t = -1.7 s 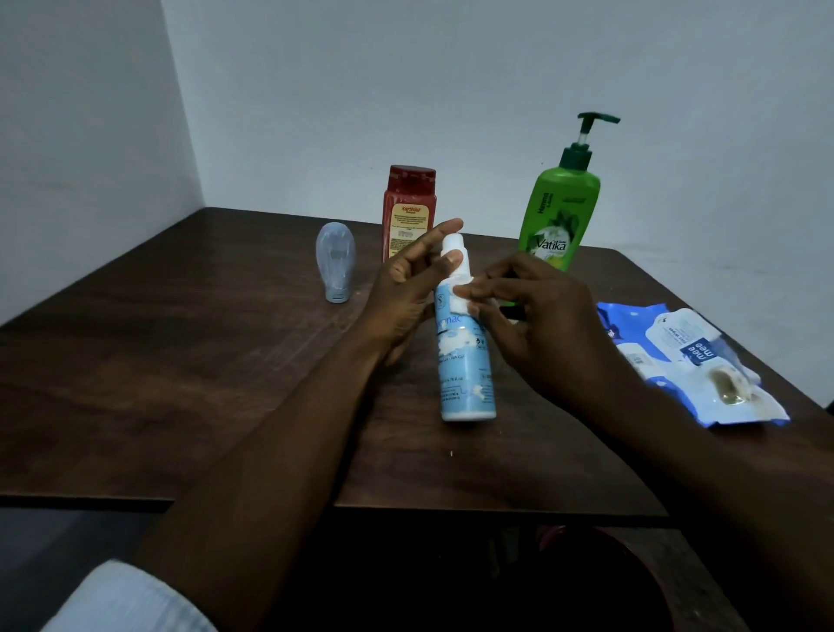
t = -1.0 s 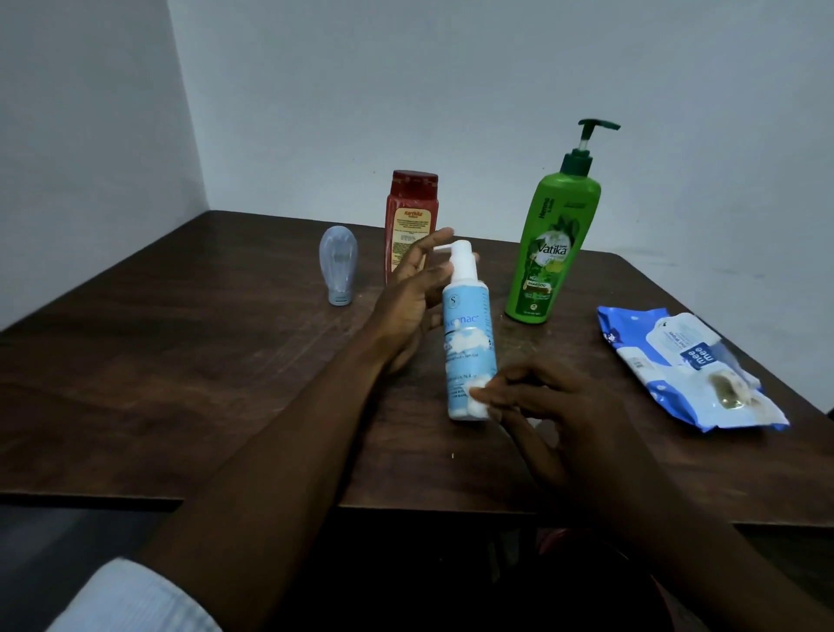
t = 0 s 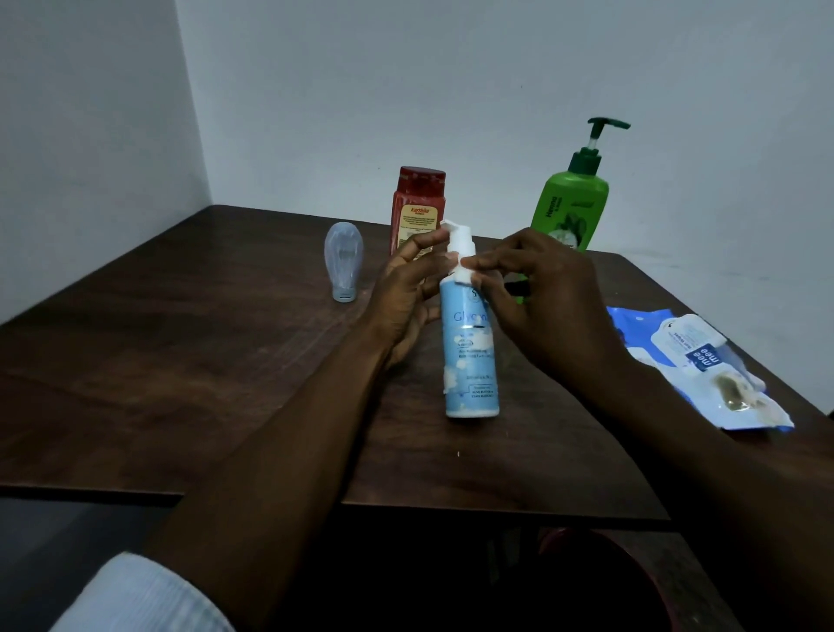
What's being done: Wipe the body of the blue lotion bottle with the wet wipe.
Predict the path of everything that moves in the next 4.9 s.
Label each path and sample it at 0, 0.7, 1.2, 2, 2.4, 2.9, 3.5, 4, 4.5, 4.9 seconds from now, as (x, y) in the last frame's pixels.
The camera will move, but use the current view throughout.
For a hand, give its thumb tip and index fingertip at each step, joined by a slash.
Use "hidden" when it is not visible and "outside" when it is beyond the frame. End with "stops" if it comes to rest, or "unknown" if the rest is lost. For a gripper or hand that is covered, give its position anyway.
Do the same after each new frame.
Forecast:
blue lotion pump bottle: (467, 331) (471, 328) (472, 328) (476, 330) (476, 328) (477, 328) (474, 332) (480, 312) (472, 282) (468, 276)
white wet wipe: (463, 272) (481, 403) (478, 373) (468, 310) (487, 396) (471, 345) (485, 384) (534, 325) (528, 321) (501, 299)
left hand: (453, 257)/(455, 236) (465, 263)/(462, 238) (461, 263)/(462, 238) (463, 257)/(462, 230) (465, 260)/(461, 232) (458, 258)/(459, 233) (454, 264)/(453, 246) (444, 265)/(455, 261) (437, 270)/(440, 259) (432, 267)/(436, 256)
right hand: (481, 269)/(472, 258) (506, 410)/(482, 387) (500, 378)/(484, 353) (482, 314)/(473, 295) (504, 403)/(487, 379) (489, 352)/(479, 331) (504, 389)/(490, 366) (552, 347)/(560, 312) (532, 329)/(548, 296) (520, 309)/(526, 275)

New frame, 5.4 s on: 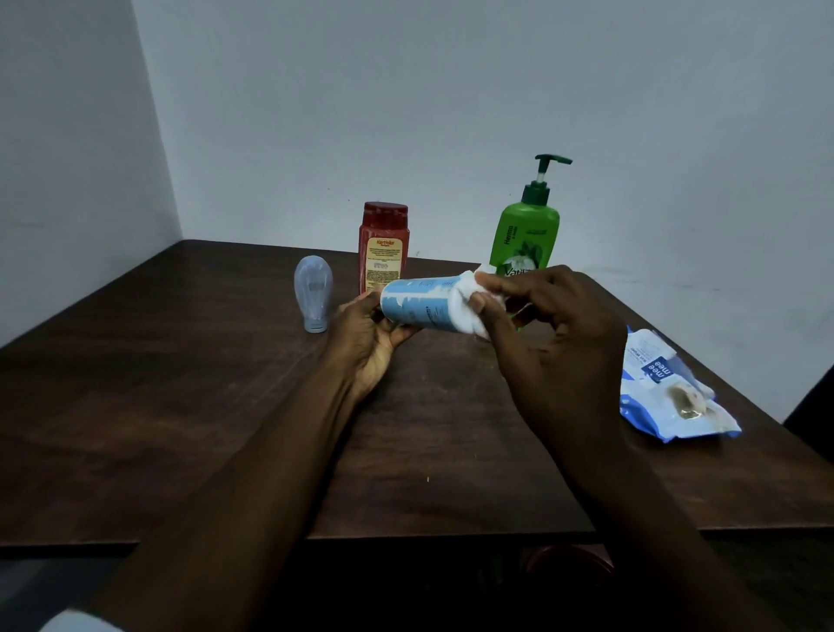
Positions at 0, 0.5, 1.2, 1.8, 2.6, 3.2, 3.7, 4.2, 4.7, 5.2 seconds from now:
blue lotion pump bottle: (430, 302) (425, 304) (422, 302) (432, 336) (449, 345) (444, 344) (435, 346) (431, 348) stops
white wet wipe: (474, 292) (469, 339) (470, 312) (481, 328) (481, 327) (473, 329) (471, 329) (464, 326) stops
left hand: (394, 296)/(399, 285) (390, 295)/(394, 282) (386, 294)/(394, 282) (419, 266)/(416, 236) (451, 280)/(466, 241) (439, 296)/(443, 285) (463, 350)/(433, 285) (442, 362)/(418, 313) (442, 363)/(423, 320) (431, 369)/(411, 319)
right hand: (484, 296)/(489, 272) (476, 323)/(478, 309) (477, 321)/(472, 297) (490, 333)/(489, 307) (495, 304)/(483, 297) (485, 310)/(476, 296) (477, 310)/(471, 293) (466, 299)/(470, 269) stops

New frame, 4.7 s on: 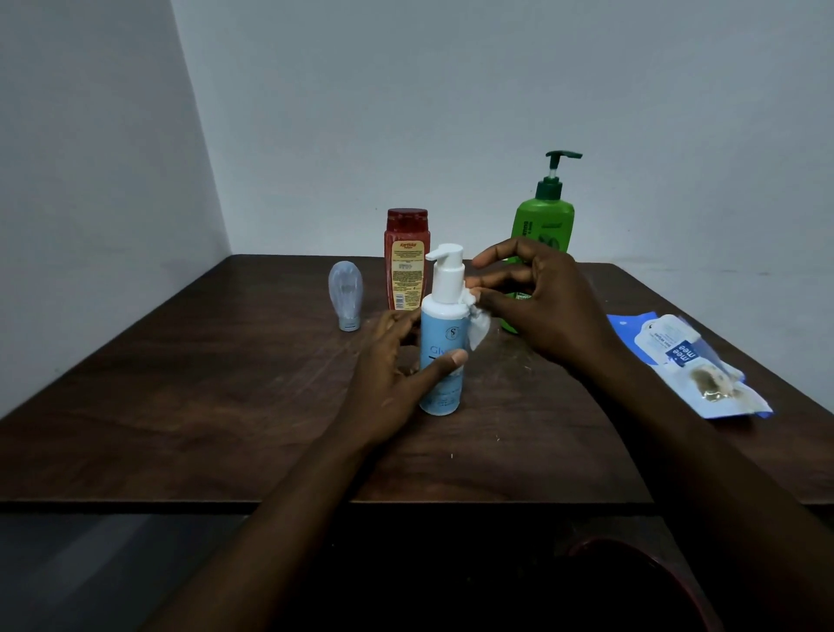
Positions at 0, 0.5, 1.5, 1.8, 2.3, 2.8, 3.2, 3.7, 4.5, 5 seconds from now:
white wet wipe: (476, 317) (479, 314) (469, 325) (467, 302) (477, 308) (473, 308) (469, 308) (442, 256) (459, 266) (456, 241)
left hand: (460, 347)/(443, 310) (452, 355)/(433, 311) (468, 360)/(443, 305) (465, 359)/(440, 305) (460, 354)/(440, 306) (443, 347)/(431, 302) (456, 348)/(439, 306) (455, 346)/(426, 298) (451, 346)/(427, 298) (439, 343)/(431, 300)
right hand: (475, 292)/(479, 267) (479, 291)/(479, 263) (465, 303)/(478, 285) (474, 287)/(495, 270) (482, 294)/(501, 276) (476, 295)/(499, 273) (472, 295)/(492, 277) (458, 269)/(468, 256) (473, 279)/(473, 267) (470, 257)/(479, 233)

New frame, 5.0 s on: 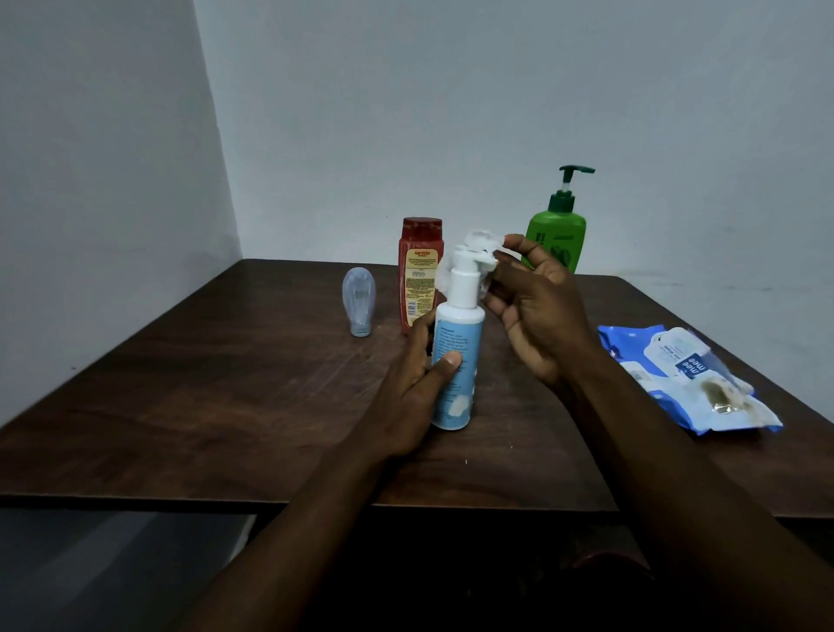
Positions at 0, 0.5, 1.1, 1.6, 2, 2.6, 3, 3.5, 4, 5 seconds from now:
white wet wipe: (474, 250) (458, 268) (480, 284) (500, 272) (466, 254) (481, 247) (486, 260) (481, 273) (481, 265) (487, 343)
left hand: (455, 350)/(447, 308) (450, 357)/(447, 319) (461, 350)/(454, 312) (455, 353)/(452, 311) (462, 356)/(459, 317) (465, 356)/(460, 314) (464, 356)/(462, 312) (470, 353)/(466, 310) (470, 355)/(461, 312) (467, 357)/(451, 312)
right hand: (487, 266)/(497, 243) (506, 243)/(463, 254) (497, 284)/(481, 263) (511, 264)/(499, 238) (483, 243)/(459, 239) (483, 248)/(447, 231) (505, 266)/(498, 244) (480, 289)/(508, 267) (452, 261)/(491, 259) (492, 360)/(504, 326)

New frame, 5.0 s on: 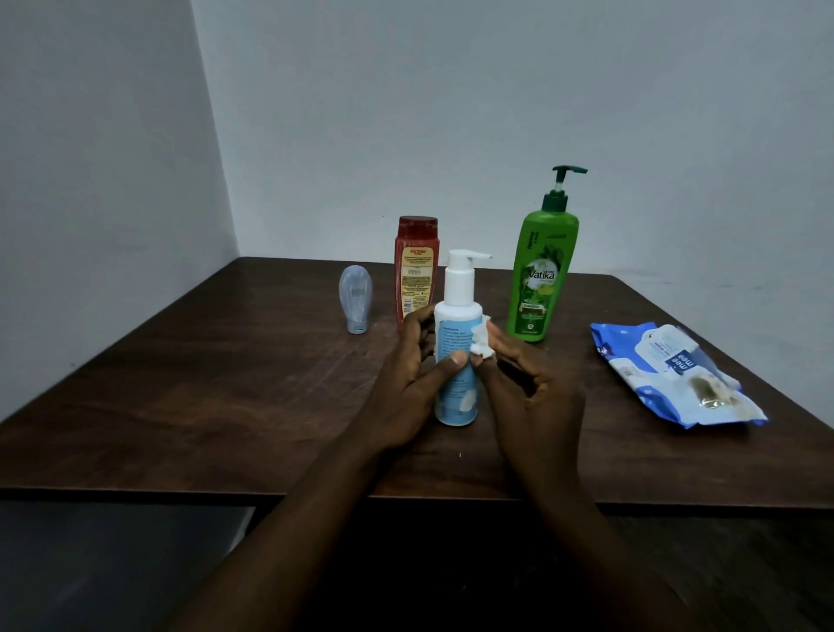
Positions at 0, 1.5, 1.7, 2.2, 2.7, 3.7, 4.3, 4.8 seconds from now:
blue lotion pump bottle: (457, 344) (458, 352) (457, 348) (450, 341) (479, 318) (476, 284) (474, 281) (473, 275)
white wet wipe: (481, 339) (454, 321) (487, 318) (477, 348) (499, 343) (488, 305) (486, 301) (497, 300)
left hand: (461, 353)/(445, 309) (477, 363)/(449, 316) (466, 356)/(445, 311) (439, 340)/(448, 315) (490, 313)/(487, 297) (466, 286)/(463, 266) (466, 283)/(460, 260) (424, 191)/(414, 168)
right hand: (485, 356)/(497, 323) (472, 328)/(466, 301) (492, 320)/(487, 301) (480, 357)/(481, 339) (494, 358)/(501, 338) (481, 309)/(489, 300) (480, 306)/(488, 295) (491, 305)/(500, 294)

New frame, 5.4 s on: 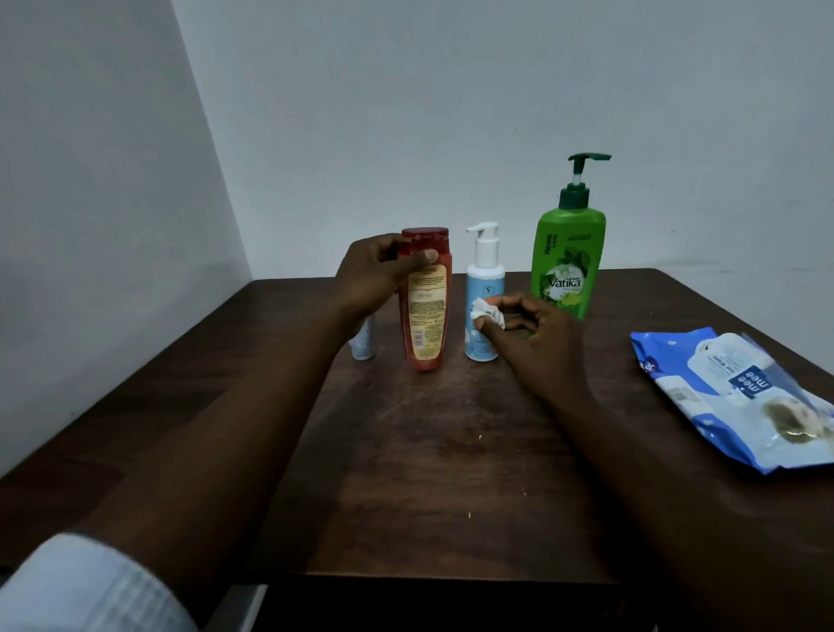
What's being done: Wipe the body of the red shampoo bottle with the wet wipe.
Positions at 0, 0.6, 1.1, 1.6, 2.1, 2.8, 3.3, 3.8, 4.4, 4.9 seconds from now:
white wet wipe: (486, 313) (461, 301) (447, 294) (444, 362) (458, 430) (433, 347) (410, 294) (407, 310) (413, 394) (424, 463)
red shampoo bottle: (425, 298) (442, 355) (445, 358) (436, 358) (435, 359) (439, 359) (439, 360) (440, 369) stops
left hand: (430, 255)/(430, 245) (433, 287)/(442, 288) (410, 284)/(456, 285) (397, 289)/(453, 297) (402, 289)/(456, 293) (399, 290)/(452, 292) (394, 291)/(429, 276) (410, 304)/(437, 295) (409, 297)/(438, 284) (411, 297)/(442, 286)
right hand: (480, 320)/(489, 301) (472, 303)/(474, 283) (460, 296)/(459, 279) (455, 373)/(448, 352) (472, 445)/(453, 421) (442, 346)/(436, 332) (415, 291)/(413, 277) (416, 302)/(407, 295) (426, 399)/(415, 389) (440, 477)/(423, 458)

